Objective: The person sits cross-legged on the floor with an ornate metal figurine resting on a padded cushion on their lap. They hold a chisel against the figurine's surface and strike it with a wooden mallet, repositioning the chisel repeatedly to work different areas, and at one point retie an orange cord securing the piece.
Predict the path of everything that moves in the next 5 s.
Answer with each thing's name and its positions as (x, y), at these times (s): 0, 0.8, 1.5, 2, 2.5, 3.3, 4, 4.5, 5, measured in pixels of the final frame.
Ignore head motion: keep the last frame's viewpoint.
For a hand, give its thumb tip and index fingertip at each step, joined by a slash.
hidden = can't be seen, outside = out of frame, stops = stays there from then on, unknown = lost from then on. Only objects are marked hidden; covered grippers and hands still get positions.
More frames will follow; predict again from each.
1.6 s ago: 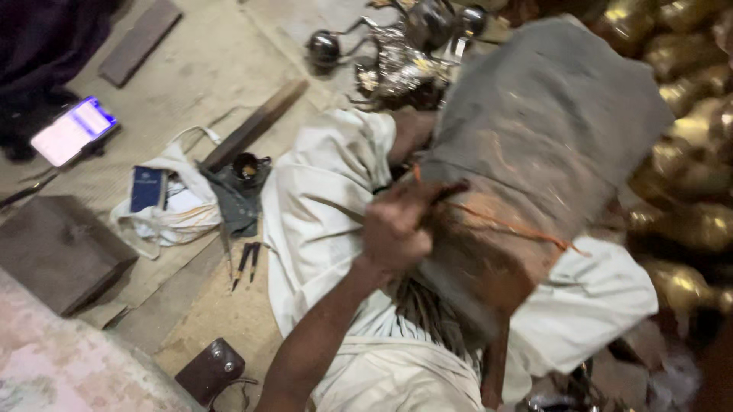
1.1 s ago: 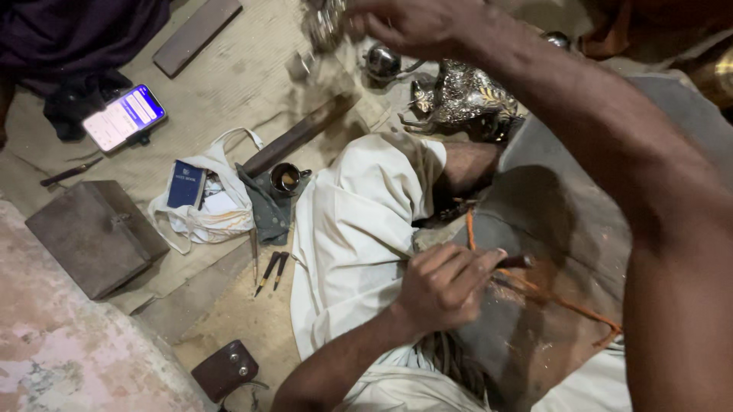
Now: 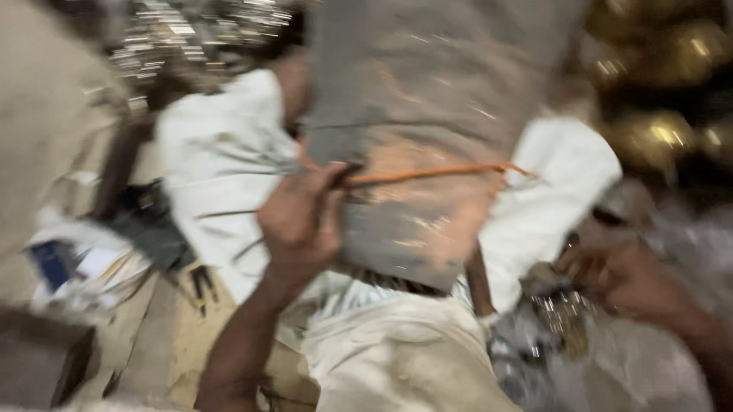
dark metal chisel: (341, 177) (329, 172) (393, 201) (397, 257) (350, 148) (257, 62) outside outside (326, 32)
metal horse figurine on ball: hidden hidden (647, 301) (423, 85) (422, 121) (437, 139) stops
orange cord: (418, 174) (418, 174) (418, 174) (418, 174) (418, 174) (401, 106) (462, 60) (439, 54) (467, 49)
left hand: (337, 189)/(336, 165) (340, 185)/(335, 159) (380, 226)/(389, 194) (384, 281)/(392, 250) (351, 176)/(347, 135) (297, 38)/(308, 6) outside outside (359, 90)/(346, 36)
right hand: (570, 292)/(550, 265) (462, 371)/(489, 346) (591, 336)/(620, 293) (405, 72)/outside (413, 168)/(394, 112) (507, 139)/(504, 134) (571, 102)/(562, 100) (504, 68)/(506, 54) (536, 152)/(547, 133)

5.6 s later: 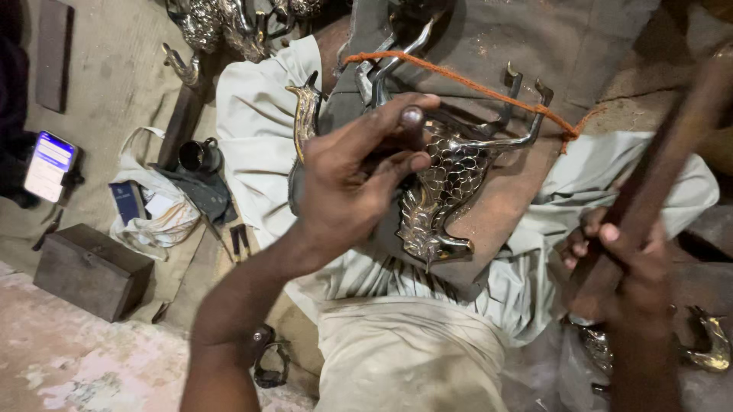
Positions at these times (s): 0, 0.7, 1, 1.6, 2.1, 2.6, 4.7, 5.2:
dark metal chisel: (405, 130) (386, 161) (378, 168) (379, 164) (387, 153) (389, 146) hidden hidden
wooden mallet stick: (653, 183) (529, 87) (503, 94) (537, 98) (525, 87) (513, 62) hidden (584, 94)
left hand: (417, 155)/(426, 105) (413, 157)/(402, 125) (400, 155)/(393, 129) (400, 152)/(391, 121) (398, 157)/(394, 123) (399, 160)/(395, 124) (212, 230)/(216, 233) (244, 302)/(222, 282)
right hand: (599, 237)/(607, 213) (615, 144)/(635, 71) (631, 122)/(615, 56) (619, 108)/(599, 46) (616, 113)/(602, 49) (613, 117)/(608, 51) unknown

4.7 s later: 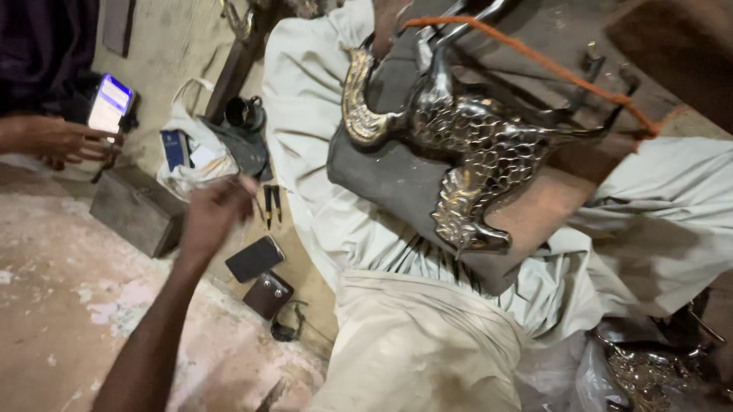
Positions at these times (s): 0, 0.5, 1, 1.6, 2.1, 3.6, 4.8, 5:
dark metal chisel: hidden hidden hidden hidden (508, 86) (504, 79) (490, 90) (512, 80)
wooden mallet stick: hidden (676, 89) (672, 110) (664, 96) (724, 96) hidden (686, 54) outside
smartphone with pale back: (254, 259) (261, 257) (236, 245) (240, 253) stops
left hand: (250, 186)/(254, 190) (270, 261)/(253, 238) (271, 258)/(261, 249) (381, 157)/(388, 121) (478, 119)/(536, 48) (476, 107)/(520, 42) (481, 114)/(505, 58) (478, 109)/(507, 56)

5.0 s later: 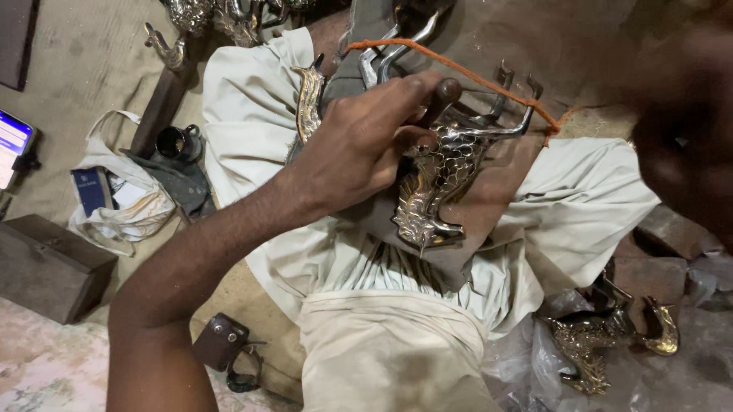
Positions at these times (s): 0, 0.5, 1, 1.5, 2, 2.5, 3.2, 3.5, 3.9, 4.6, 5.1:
dark metal chisel: (435, 108) (432, 112) (455, 101) (462, 97) (467, 91) (475, 65) (474, 65) (473, 65) (470, 66) (473, 58) (473, 57)
wooden mallet stick: (596, 46) (575, 92) (626, 63) (619, 69) (613, 74) (670, 42) (642, 60) (637, 58) (630, 55) (613, 52) (642, 30)
left hand: (412, 133)/(429, 90) (424, 134)/(439, 85) (432, 133)/(456, 76) (437, 129)/(463, 77) (434, 121)/(484, 61) (456, 104)/(490, 26) (452, 108)/(487, 25) (449, 110)/(494, 30) (450, 108)/(486, 36) (447, 106)/(481, 33) (455, 101)/(494, 26)
right hand: (648, 108)/(664, 79) (674, 102)/(687, 76) (684, 103)/(701, 69) (693, 107)/(708, 81) (689, 110)/(716, 59) (666, 128)/(692, 63) (661, 133)/(692, 68) (656, 128)/(693, 63) (647, 137)/(687, 74) (639, 131)/(692, 71) (655, 131)/(707, 48)

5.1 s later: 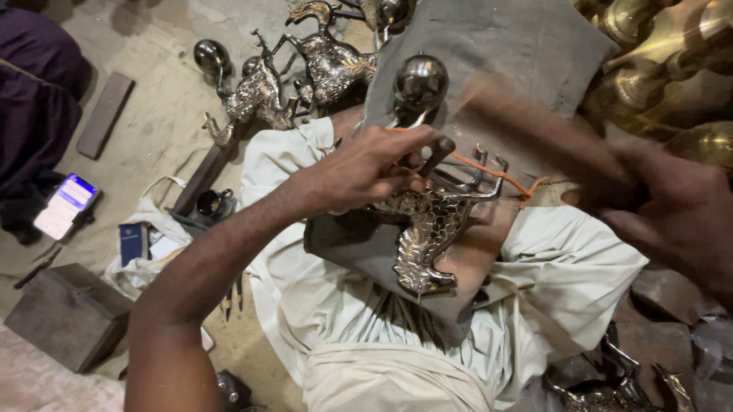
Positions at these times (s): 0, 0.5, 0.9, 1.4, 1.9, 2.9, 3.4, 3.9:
dark metal chisel: (433, 159) (440, 156) (442, 144) (454, 154) (456, 138) (474, 153) stops
wooden mallet stick: (550, 143) (580, 121) (626, 103) (621, 137) (595, 154) (677, 157) (587, 188) (589, 189)
left hand: (423, 186)/(445, 142) (430, 183)/(451, 136) (437, 175)/(450, 124) (439, 182)/(463, 131) (442, 173)/(477, 119) (441, 185)/(491, 138) stops
right hand: (572, 209)/(593, 155) (568, 204)/(600, 152) (570, 192)/(601, 131) (586, 213)/(617, 174) (582, 226)/(624, 173) (600, 227)/(635, 180) (595, 237)/(628, 190) (592, 241)/(628, 197)

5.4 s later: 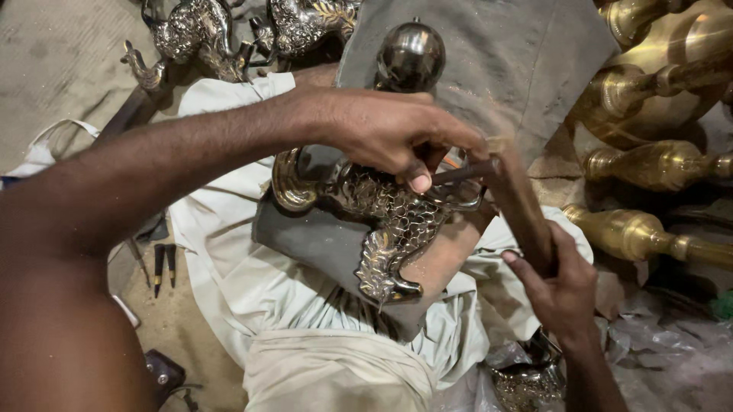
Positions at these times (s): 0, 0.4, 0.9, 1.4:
wooden mallet stick: (521, 208) (614, 227) (530, 201) (523, 175)
left hand: (424, 198)/(483, 160) (422, 200)/(485, 168) (429, 195)/(480, 145) (424, 193)/(473, 150)
right hand: (509, 258)/(548, 225) (528, 256)/(557, 237) (506, 250)/(543, 217) (547, 218)/(575, 189)

